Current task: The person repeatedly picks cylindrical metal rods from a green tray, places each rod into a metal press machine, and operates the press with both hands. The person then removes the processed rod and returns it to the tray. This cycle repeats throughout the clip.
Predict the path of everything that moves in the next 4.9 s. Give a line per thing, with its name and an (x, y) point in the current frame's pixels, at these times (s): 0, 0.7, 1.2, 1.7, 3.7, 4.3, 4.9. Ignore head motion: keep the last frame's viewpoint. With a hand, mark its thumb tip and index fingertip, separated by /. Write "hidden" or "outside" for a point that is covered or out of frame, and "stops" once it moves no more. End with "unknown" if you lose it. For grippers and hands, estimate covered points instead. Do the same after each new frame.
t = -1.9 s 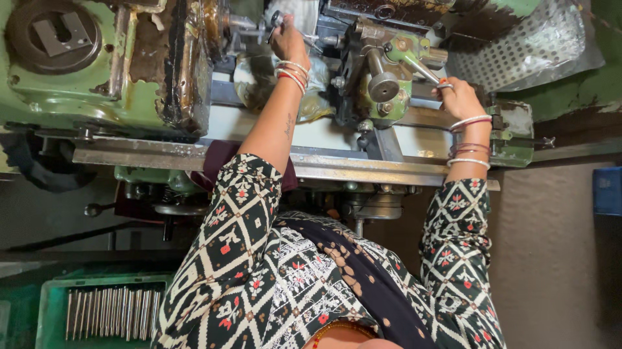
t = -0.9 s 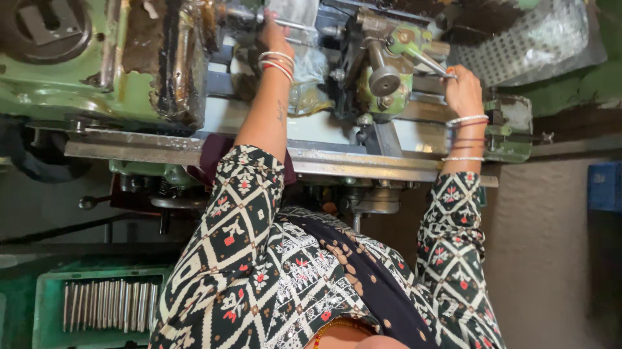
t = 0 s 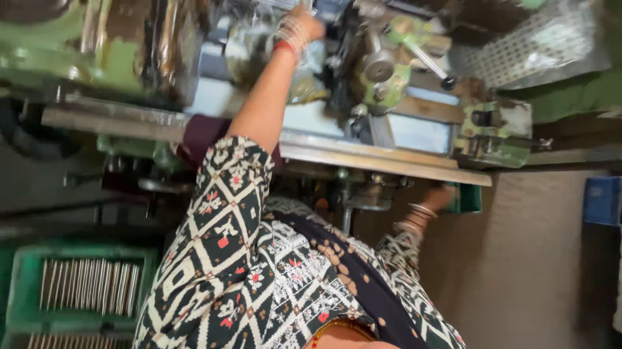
cylindrical steel rod: (208, 94) (94, 190) (138, 221) (133, 237) hidden hidden hidden
cylindrical steel rod: hidden hidden hidden hidden hidden outside (154, 213)
metal ring clamp with tail pin: hidden hidden (167, 189) (167, 208) (220, 141) (200, 155) (165, 172)
left hand: outside/(327, 3) (96, 188)/(84, 193) (156, 199)/(134, 196) (165, 215)/(140, 216) unknown
right hand: (443, 174)/(445, 170) (272, 204)/(273, 205) (166, 180)/(168, 188) (168, 203)/(169, 209) (233, 142)/(232, 152) (209, 159)/(211, 166) (176, 174)/(180, 193)

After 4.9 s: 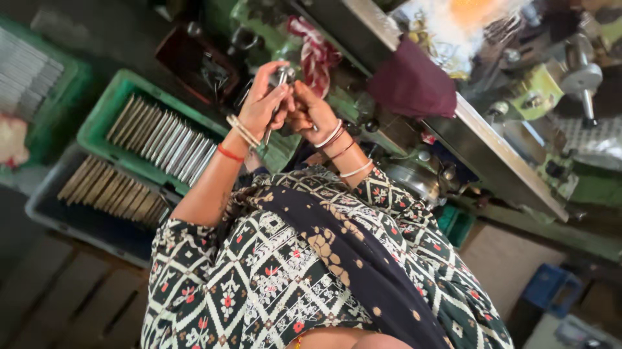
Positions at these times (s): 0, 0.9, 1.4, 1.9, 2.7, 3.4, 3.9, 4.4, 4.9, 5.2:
metal lever with black ball knob: (587, 103) (587, 103) (587, 103) (587, 103) (587, 103) (595, 86) (595, 83) (598, 85) (596, 87) (590, 87)
cylindrical steel rod: (274, 107) (272, 75) (307, 96) (329, 72) outside outside outside outside outside outside
metal ring clamp with tail pin: (286, 74) (288, 89) (307, 116) (328, 100) outside outside outside outside outside outside
left hand: (286, 86)/(286, 63) (310, 88)/(293, 86) (333, 114)/(321, 106) (361, 83)/(332, 91) outside outside outside outside outside outside
right hand: (299, 81)/(294, 102) (304, 87)/(305, 111) (308, 96)/(306, 122) (381, 140)/(373, 143) outside (594, 114)/(591, 111) (596, 112)/(589, 112) (598, 112)/(591, 112) (594, 110)/(578, 116) (584, 114)/(582, 114)

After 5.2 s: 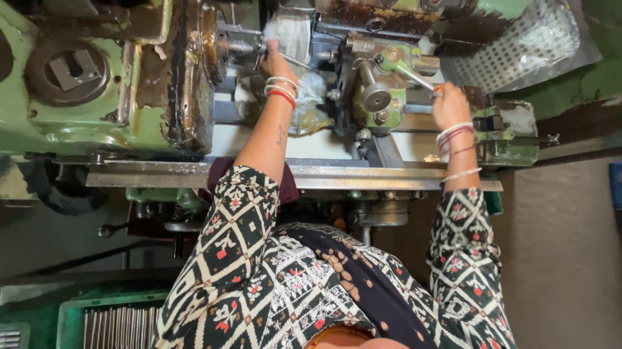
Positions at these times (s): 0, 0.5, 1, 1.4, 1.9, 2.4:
left hand: (261, 23)/(269, 29) (257, 29)/(267, 33) (257, 24)/(270, 27) (255, 24)/(270, 28) (303, 49)/(301, 58) (256, 89)/(237, 71)
right hand: (435, 93)/(436, 91) (442, 87)/(438, 88) (428, 107)/(432, 102) (432, 106)/(435, 91) (530, 174)/(535, 166) (430, 193)/(434, 192)

